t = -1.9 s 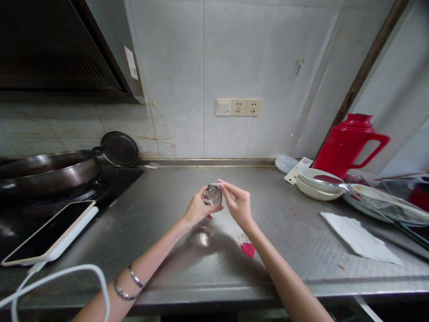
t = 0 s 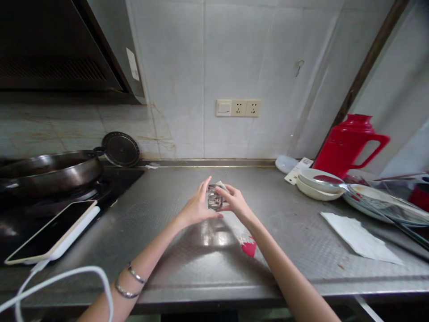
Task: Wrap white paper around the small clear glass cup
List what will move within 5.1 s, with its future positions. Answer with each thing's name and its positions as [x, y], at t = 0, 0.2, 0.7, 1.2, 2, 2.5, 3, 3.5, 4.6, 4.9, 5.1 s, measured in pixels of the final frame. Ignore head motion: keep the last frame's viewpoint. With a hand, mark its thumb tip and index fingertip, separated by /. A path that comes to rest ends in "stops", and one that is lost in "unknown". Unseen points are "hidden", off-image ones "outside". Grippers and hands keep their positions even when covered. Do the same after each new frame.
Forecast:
small clear glass cup: [214, 198] [213, 198] [214, 199] [212, 195] [215, 203] [216, 200] [214, 199] [213, 196] [214, 196] [212, 194] [208, 191]
small piece of white paper: [220, 184] [218, 184] [222, 183] [216, 186] [210, 191] [225, 178] [212, 189] [221, 181] [215, 184] [213, 187] [209, 189]
left hand: [222, 217]/[210, 178] [222, 215]/[213, 183] [224, 215]/[215, 188] [224, 210]/[212, 186] [223, 216]/[216, 189] [225, 215]/[217, 190] [226, 209]/[219, 194] [224, 207]/[216, 193] [226, 205]/[219, 196] [223, 201]/[219, 192] [219, 196]/[215, 190]
right hand: [217, 188]/[214, 187] [218, 187]/[214, 189] [225, 184]/[220, 186] [222, 188]/[215, 192] [217, 194]/[209, 195] [228, 184]/[223, 180] [219, 194]/[210, 192] [226, 187]/[219, 184] [224, 189]/[217, 185] [220, 193]/[212, 190] [219, 194]/[211, 191]

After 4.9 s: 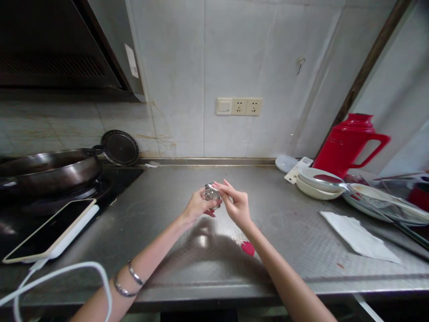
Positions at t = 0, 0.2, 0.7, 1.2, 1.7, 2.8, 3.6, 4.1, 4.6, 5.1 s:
small clear glass cup: [212, 193] [207, 190] [211, 191] [213, 193] [211, 189] [214, 198] [215, 200] [216, 201] [215, 199] [212, 200]
small piece of white paper: [212, 186] [209, 188] [215, 182] [226, 178] [216, 178] [224, 182] [213, 189] [214, 185] [215, 189] [209, 190]
left hand: [223, 200]/[218, 191] [219, 195]/[215, 189] [222, 200]/[217, 190] [224, 205]/[216, 188] [222, 201]/[207, 177] [222, 215]/[215, 185] unknown
right hand: [220, 192]/[212, 189] [218, 193]/[211, 190] [222, 189]/[215, 184] [230, 180]/[225, 180] [214, 197]/[214, 179] [228, 182]/[224, 187] [219, 191]/[212, 191] [221, 187]/[214, 187] [221, 189]/[214, 189] [216, 195]/[207, 192]

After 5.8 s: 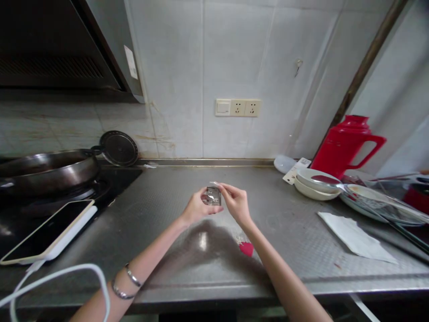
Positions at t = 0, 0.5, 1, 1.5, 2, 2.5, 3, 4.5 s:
small piece of white paper: [214, 183] [218, 185] [206, 191] [216, 183] [203, 195] [209, 186] [218, 182] [216, 185]
left hand: [224, 209]/[218, 191] [223, 206]/[216, 195] [221, 203]/[217, 193] [220, 206]/[213, 195] [216, 204]/[213, 197] [221, 204]/[217, 192] [220, 203]/[214, 191] [222, 217]/[212, 186]
right hand: [220, 188]/[214, 186] [223, 185]/[218, 186] [215, 195]/[207, 191] [221, 187]/[215, 184] [211, 200]/[201, 196] [217, 191]/[211, 186] [224, 186]/[219, 183] [218, 186]/[215, 190]

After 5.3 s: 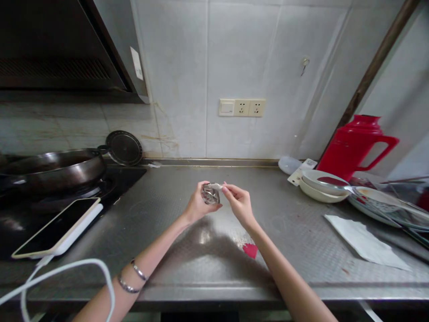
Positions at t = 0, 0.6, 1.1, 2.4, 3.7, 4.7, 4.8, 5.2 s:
small clear glass cup: [210, 194] [217, 205] [219, 203] [216, 202] [216, 207] [211, 194] [210, 194] [216, 198]
small piece of white paper: [217, 186] [210, 192] [220, 184] [220, 183] [208, 196] [213, 190] [213, 191] [220, 184]
left hand: [222, 206]/[211, 185] [225, 217]/[220, 191] [228, 218]/[220, 192] [227, 209]/[219, 201] [224, 208]/[221, 203] [221, 197]/[216, 190] [221, 196]/[216, 190] [226, 211]/[217, 188]
right hand: [223, 187]/[216, 189] [221, 196]/[210, 194] [225, 188]/[217, 187] [228, 188]/[220, 183] [220, 202]/[207, 198] [222, 194]/[214, 191] [223, 193]/[215, 191] [227, 184]/[222, 186]

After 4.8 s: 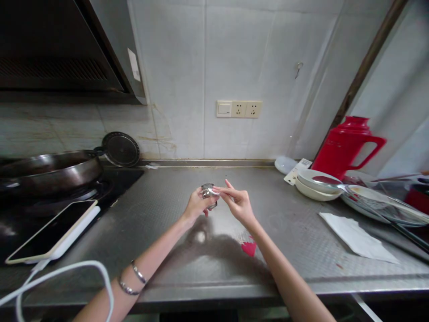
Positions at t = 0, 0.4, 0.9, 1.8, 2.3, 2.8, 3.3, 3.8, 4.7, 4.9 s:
small clear glass cup: [209, 194] [215, 198] [212, 192] [215, 198] [216, 200] [215, 201] [217, 202] [216, 203] [210, 194] [212, 195]
small piece of white paper: [212, 191] [219, 184] [216, 182] [223, 188] [216, 186] [215, 192] [214, 188] [215, 194] [209, 199] [225, 178]
left hand: [219, 196]/[214, 190] [225, 210]/[216, 188] [222, 207]/[209, 179] [225, 215]/[216, 186] [227, 217]/[217, 189] [225, 214]/[215, 190] [227, 218]/[219, 191] [227, 213]/[221, 194] [222, 204]/[215, 193] [224, 204]/[215, 193]
right hand: [221, 193]/[214, 191] [225, 184]/[221, 186] [215, 198]/[213, 184] [222, 186]/[218, 192] [222, 189]/[215, 188] [220, 191]/[215, 194] [221, 190]/[213, 191] [221, 191]/[214, 193] [217, 196]/[208, 198] [231, 182]/[225, 181]

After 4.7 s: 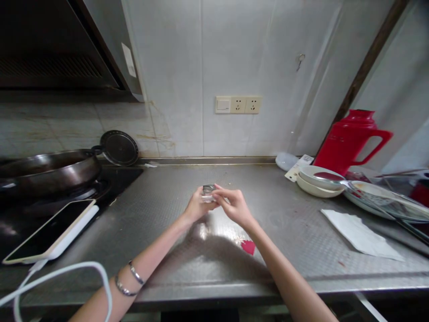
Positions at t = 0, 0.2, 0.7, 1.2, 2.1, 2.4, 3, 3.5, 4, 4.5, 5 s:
small piece of white paper: [207, 198] [224, 176] [210, 185] [217, 183] [206, 193] [209, 183] [210, 185] [202, 199] [210, 184] [219, 180] [212, 182]
right hand: [215, 195]/[206, 196] [229, 180]/[223, 179] [220, 190]/[212, 187] [223, 185]/[216, 183] [215, 193]/[207, 191] [219, 190]/[210, 185] [219, 190]/[211, 185] [211, 200]/[200, 200] [219, 190]/[210, 185] [226, 183]/[221, 183] [211, 198]/[210, 182]

